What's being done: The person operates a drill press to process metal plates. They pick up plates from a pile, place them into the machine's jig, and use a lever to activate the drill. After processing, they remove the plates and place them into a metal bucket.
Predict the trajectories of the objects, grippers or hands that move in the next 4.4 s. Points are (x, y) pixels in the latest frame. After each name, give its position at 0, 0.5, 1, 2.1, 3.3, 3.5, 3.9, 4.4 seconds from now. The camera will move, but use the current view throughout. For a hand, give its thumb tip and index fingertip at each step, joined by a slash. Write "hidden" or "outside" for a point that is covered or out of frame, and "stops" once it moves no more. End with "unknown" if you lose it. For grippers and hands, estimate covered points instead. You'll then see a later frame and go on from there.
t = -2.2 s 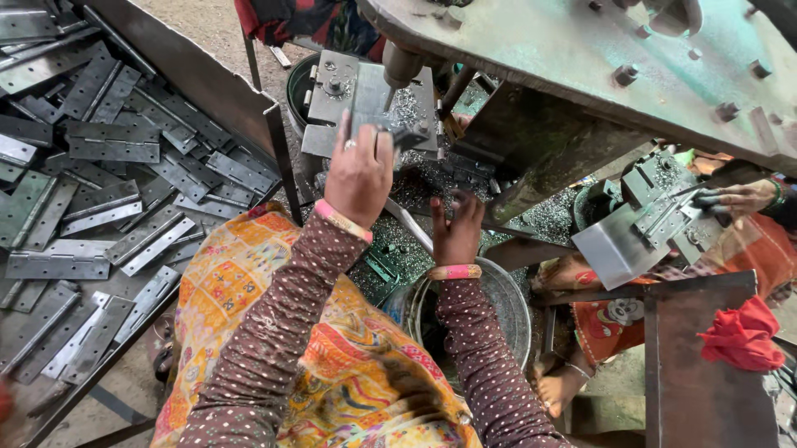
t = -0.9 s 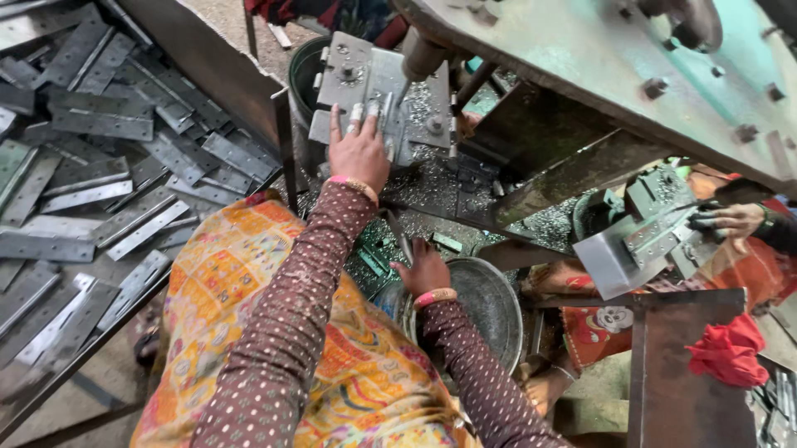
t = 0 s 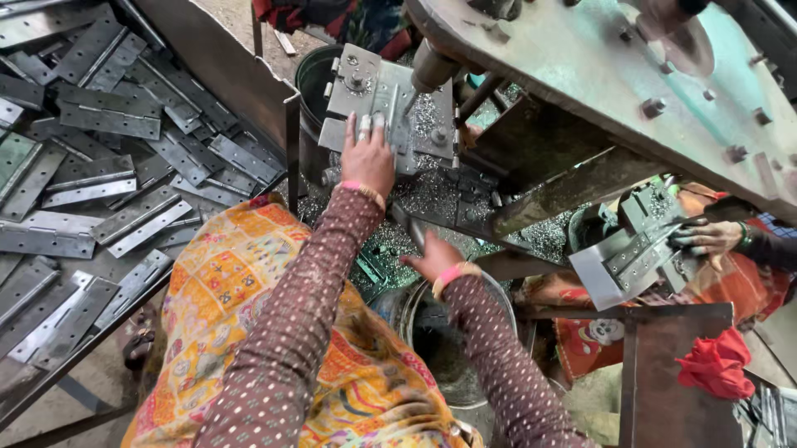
metal lever handle: (415, 230) (405, 239) (404, 246) (412, 222) (414, 232) (410, 241) (422, 227) (420, 227)
steel hinge plate: (391, 106) (391, 94) (384, 81) (401, 71) (401, 71) (401, 71) hidden hidden
steel hinge plate: (90, 182) (90, 182) (90, 182) (116, 160) (395, 138) (401, 121) (399, 109) (399, 108)
left hand: (388, 152)/(378, 150) (390, 142)/(382, 138) (383, 124)/(379, 134) (133, 166)/(130, 163) (400, 156)/(388, 139) (397, 153)/(388, 138) (397, 140)/(387, 125) (397, 149)/(391, 143)
right hand: (402, 261)/(429, 242) (396, 269)/(419, 257) (398, 268)/(417, 252) (413, 251)/(433, 248) (406, 258)/(431, 247) (402, 269)/(420, 263) (412, 252)/(435, 245) (413, 256)/(433, 249)

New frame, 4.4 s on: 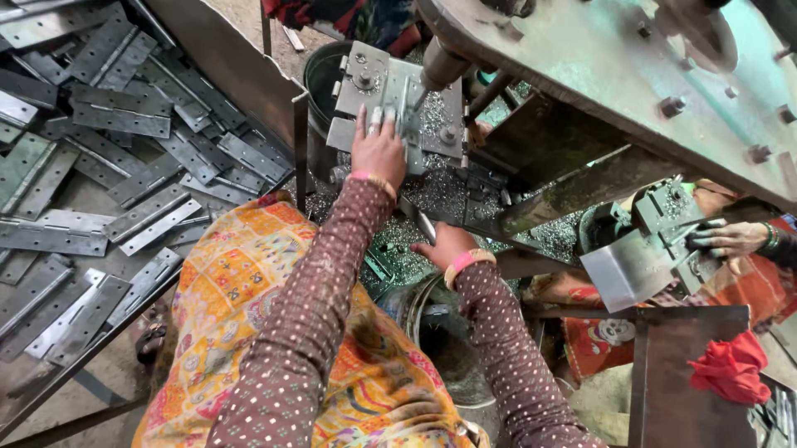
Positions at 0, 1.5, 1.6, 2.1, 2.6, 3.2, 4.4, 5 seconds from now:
metal lever handle: (422, 223) (436, 227) (430, 227) (424, 222) (424, 225) (418, 228) (412, 242) (410, 238)
steel hinge plate: (401, 102) (403, 168) (408, 169) (378, 121) (400, 129) (397, 128) (394, 111) (399, 93)
left hand: (399, 144)/(393, 138) (400, 189)/(399, 174) (405, 177)/(403, 170) (395, 137)/(374, 110) (405, 150)/(384, 132) (401, 166)/(390, 154) (400, 153)/(384, 136) (398, 143)/(391, 137)
right hand: (415, 252)/(436, 245) (448, 205)/(468, 201) (448, 204)/(468, 199) (441, 211)/(458, 208) (437, 214)/(454, 213) (403, 256)/(430, 238) (402, 267)/(422, 261) (402, 265)/(425, 258)

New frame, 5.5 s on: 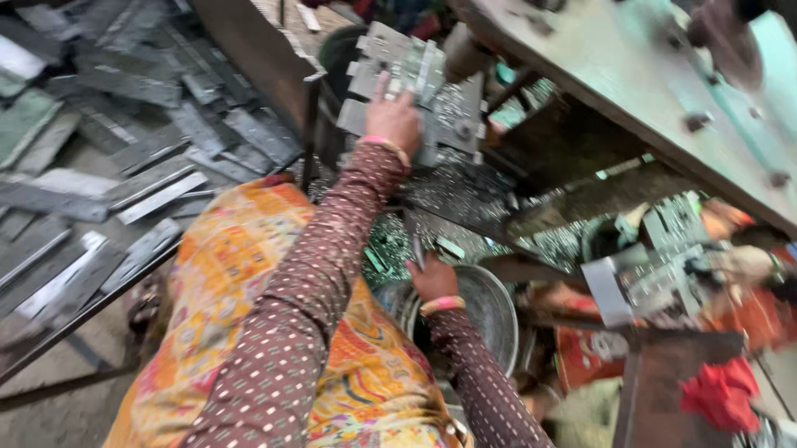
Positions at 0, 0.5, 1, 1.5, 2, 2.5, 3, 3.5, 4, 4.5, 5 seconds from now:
metal lever handle: (413, 241) (417, 219) (429, 227) (424, 225) (423, 229) (422, 227) (420, 233) (417, 236) (417, 233) (425, 220) (417, 235)
steel hinge plate: (32, 131) (32, 131) (51, 137) (340, 74) (415, 159) (411, 136) (413, 134) (409, 130) (414, 123) (414, 117) (416, 108)
left hand: (416, 119)/(408, 132) (131, 156)/(132, 151) (54, 145)/(52, 147) (327, 121)/(326, 89) (423, 191)/(401, 172) (407, 158)/(399, 150) (418, 163)/(406, 146) (416, 154)/(404, 135) (415, 154)/(403, 147) (407, 159)/(398, 150) (411, 147)/(404, 136)
right hand: (410, 266)/(425, 264) (416, 243)/(438, 249) (420, 249)/(437, 256) (416, 248)/(436, 248) (410, 250)/(436, 252) (411, 249)/(436, 247) (410, 256)/(432, 254) (407, 258)/(428, 261) (407, 256)/(427, 259) (418, 240)/(441, 240) (407, 260)/(430, 258)

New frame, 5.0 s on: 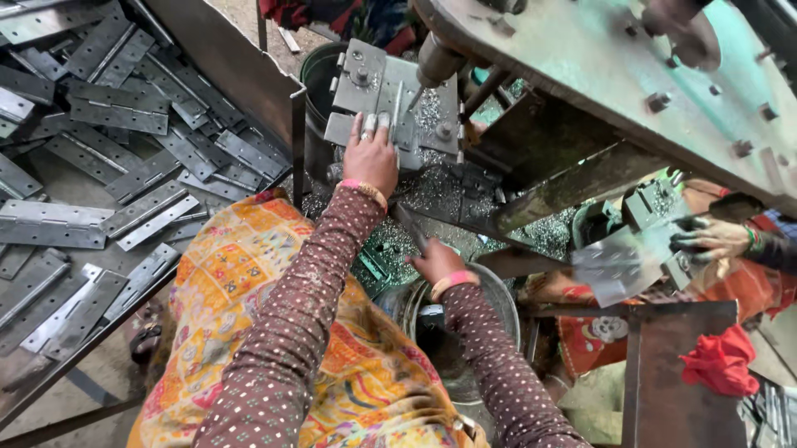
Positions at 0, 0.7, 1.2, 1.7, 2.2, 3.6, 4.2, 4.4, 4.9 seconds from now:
steel hinge plate: (397, 107) (395, 88) (393, 93) (398, 148) (369, 118) (394, 114) (396, 96) (399, 79) (396, 77)
left hand: (396, 146)/(389, 136) (390, 125)/(385, 128) (387, 135)/(377, 140) (412, 165)/(408, 161) (389, 146)/(360, 105) (395, 154)/(385, 139) (393, 139)/(385, 136) (391, 119)/(386, 122) (324, 162)/(315, 157)
right hand: (406, 257)/(429, 253) (413, 247)/(436, 242) (413, 238)/(432, 242) (431, 214)/(447, 213) (429, 217)/(447, 215) (409, 260)/(429, 253) (410, 255)/(430, 249) (410, 255)/(430, 248) (413, 248)/(433, 245)

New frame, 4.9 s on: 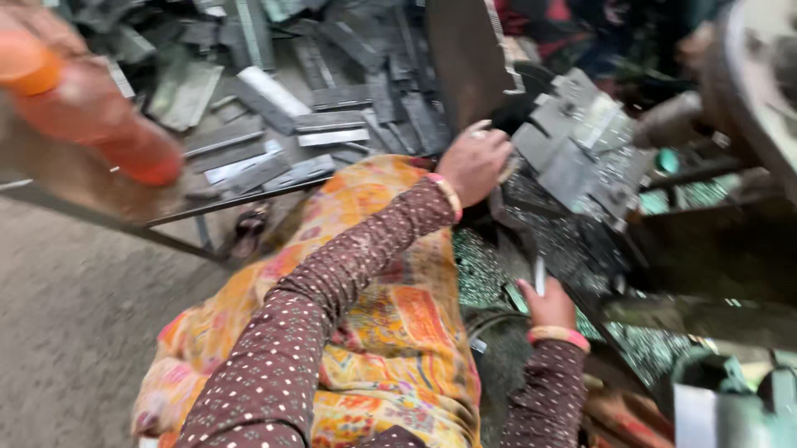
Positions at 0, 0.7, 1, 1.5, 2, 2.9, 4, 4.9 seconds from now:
metal lever handle: (536, 264) (539, 262) (540, 269) (535, 270) (540, 265) (526, 277) (541, 267) (522, 272)
steel hinge plate: (268, 100) (269, 102) (274, 102) (571, 147) (584, 184) (596, 162) (609, 148) (629, 124)
left hand: (511, 165)/(506, 156) (285, 93)/(291, 86) (276, 92)/(280, 90) (555, 179)/(551, 148) (575, 210)/(555, 192) (577, 181)/(568, 169) (581, 181)/(563, 181) (584, 156)/(584, 147)
right hand: (522, 283)/(540, 292) (522, 283)/(539, 295) (522, 286)/(541, 299) (518, 287)/(537, 297) (520, 281)/(543, 289) (511, 291)/(523, 305) (523, 286)/(541, 294) (496, 294)/(512, 301)

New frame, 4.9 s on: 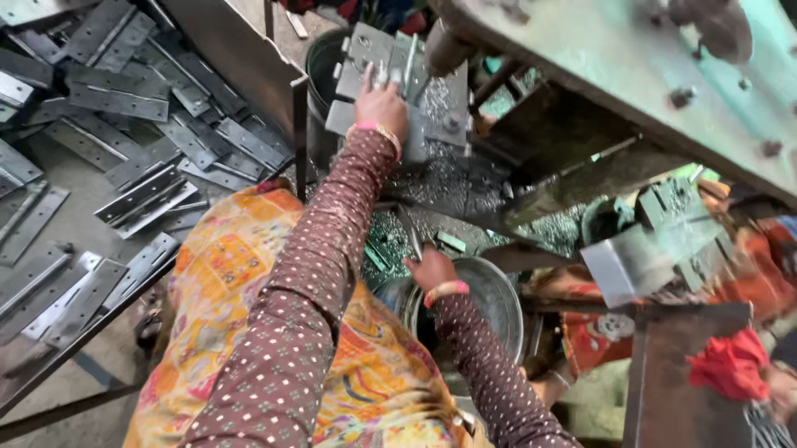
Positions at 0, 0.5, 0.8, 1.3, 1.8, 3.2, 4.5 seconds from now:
metal lever handle: (412, 235) (405, 240) (414, 214) (428, 225) (423, 224) (411, 237) (420, 230)
steel hinge plate: (407, 67) (403, 73) (397, 92) (421, 128) (376, 124) (397, 104) (402, 73)
left hand: (395, 111)/(393, 103) (393, 113)/(384, 116) (394, 150)/(384, 149) (436, 143)/(424, 144) (391, 150)/(359, 121) (394, 144)/(384, 122) (367, 146)/(361, 139)
right hand: (401, 266)/(419, 264) (397, 266)/(415, 263) (417, 222)/(440, 222) (437, 213)/(454, 213) (431, 218)/(447, 217) (404, 265)/(425, 257) (411, 252)/(431, 245)

